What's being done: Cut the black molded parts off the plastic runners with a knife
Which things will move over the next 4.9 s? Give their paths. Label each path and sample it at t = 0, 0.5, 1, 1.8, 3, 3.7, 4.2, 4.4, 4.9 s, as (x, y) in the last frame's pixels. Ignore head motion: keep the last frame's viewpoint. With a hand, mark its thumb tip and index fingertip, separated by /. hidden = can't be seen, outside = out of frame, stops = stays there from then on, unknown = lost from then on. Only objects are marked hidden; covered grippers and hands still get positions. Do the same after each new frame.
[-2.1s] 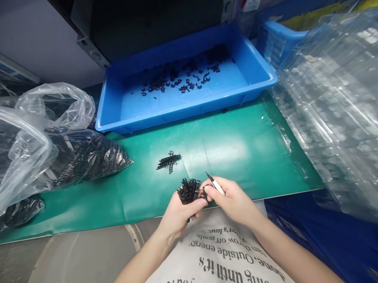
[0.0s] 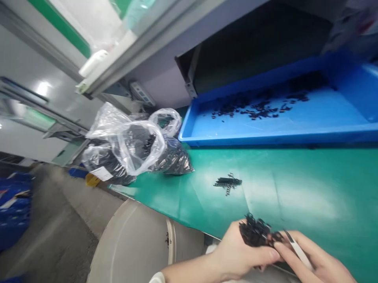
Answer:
white utility knife: (299, 251) (311, 259) (325, 269) (319, 270) (298, 255) (291, 251) (315, 258) (313, 252) (297, 252)
large bundle of black plastic strips: (255, 231) (93, 145) hidden hidden hidden hidden hidden hidden hidden
small bunch of black plastic strips: (228, 183) (228, 183) (228, 183) (235, 185) (281, 237) (277, 237) (258, 210) (265, 230) (271, 233)
left hand: (283, 254)/(270, 252) (119, 138)/(108, 138) (221, 177)/(222, 176) (232, 188)/(231, 188) (287, 245)/(277, 234) (281, 243)/(276, 238) (254, 210)/(255, 208) (271, 234)/(271, 233) (282, 240)/(278, 233)

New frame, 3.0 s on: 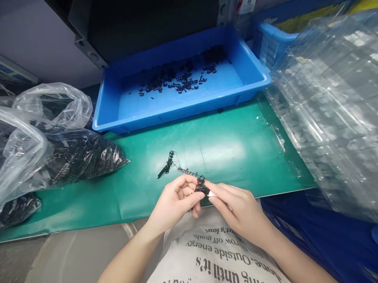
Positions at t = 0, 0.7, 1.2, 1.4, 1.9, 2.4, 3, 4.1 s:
white utility knife: (211, 194) (208, 194) (223, 189) (221, 186) (213, 192) (209, 194) (218, 188) (210, 192)
small bunch of black plastic strips: (201, 188) (199, 189) (192, 174) (195, 187) (197, 188) (195, 189) (166, 179) (188, 188)
left hand: (204, 192)/(199, 187) (202, 192)/(200, 190) (188, 175)/(190, 173) (199, 188)/(199, 187) (204, 189)/(202, 185) (201, 188)/(200, 186) (174, 176)/(170, 175) (200, 190)/(198, 191)
right hand: (214, 195)/(200, 183) (212, 196)/(200, 184) (214, 187)/(208, 177) (214, 186)/(209, 184) (216, 193)/(202, 182) (213, 194)/(201, 184) (215, 188)/(206, 177) (213, 192)/(199, 182)

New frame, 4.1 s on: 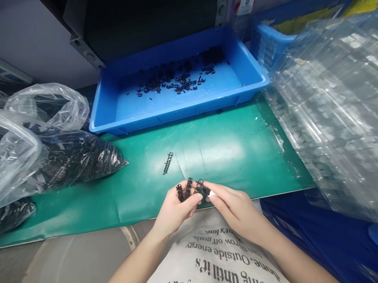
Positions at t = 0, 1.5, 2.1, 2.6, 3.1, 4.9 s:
white utility knife: (211, 194) (218, 185) (214, 185) (209, 195) (207, 197) hidden
small bunch of black plastic strips: (188, 190) (179, 181) (185, 191) (185, 192) (185, 194) hidden
left hand: (200, 192)/(198, 193) (183, 180)/(180, 181) (201, 192)/(199, 188) (199, 192)/(197, 186) (199, 191)/(197, 188) (192, 76)/(189, 73)
right hand: (214, 194)/(199, 184) (206, 185)/(202, 176) (209, 188)/(200, 178) (211, 196)/(198, 184) (211, 198)/(198, 186) unknown

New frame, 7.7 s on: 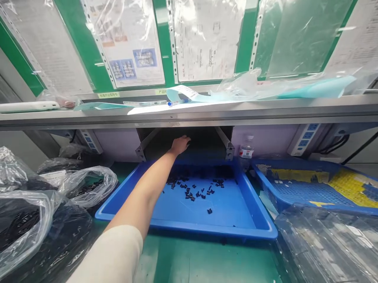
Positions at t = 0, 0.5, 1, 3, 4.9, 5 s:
left hand: (193, 140)/(192, 138) outside unknown

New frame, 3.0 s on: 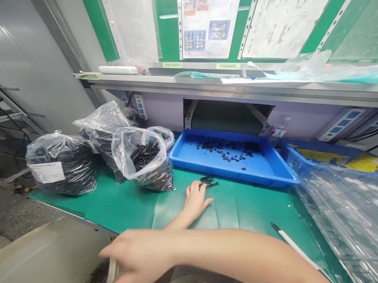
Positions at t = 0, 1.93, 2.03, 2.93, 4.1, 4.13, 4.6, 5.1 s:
left hand: (210, 198)/(206, 186) (211, 136)/(211, 134) unknown
right hand: outside/(100, 278) (230, 162)/(227, 154) (231, 163)/(229, 155) (239, 160)/(238, 159) (238, 161)/(238, 161) (238, 161)/(238, 161) (238, 161)/(238, 162) (236, 164)/(236, 164)

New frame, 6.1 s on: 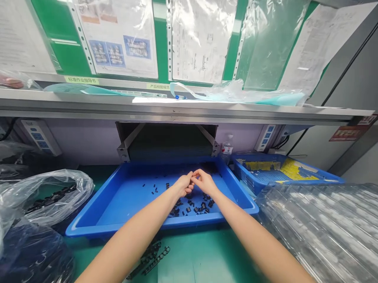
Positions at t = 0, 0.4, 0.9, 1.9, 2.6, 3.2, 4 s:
handful of small black plastic clips: hidden (195, 192) (208, 178) (209, 178) (212, 183) hidden hidden
left hand: (198, 177)/(198, 178) (188, 190)/(187, 191) (193, 188)/(192, 190) (191, 189)/(190, 188) (185, 183)/(184, 181) (179, 176)/(177, 175) (173, 162)/(175, 164)
right hand: (188, 179)/(189, 176) (188, 192)/(189, 191) (199, 175)/(200, 175) (201, 174)/(200, 174) (203, 180)/(202, 181) (205, 193)/(205, 196) (191, 175)/(191, 174)

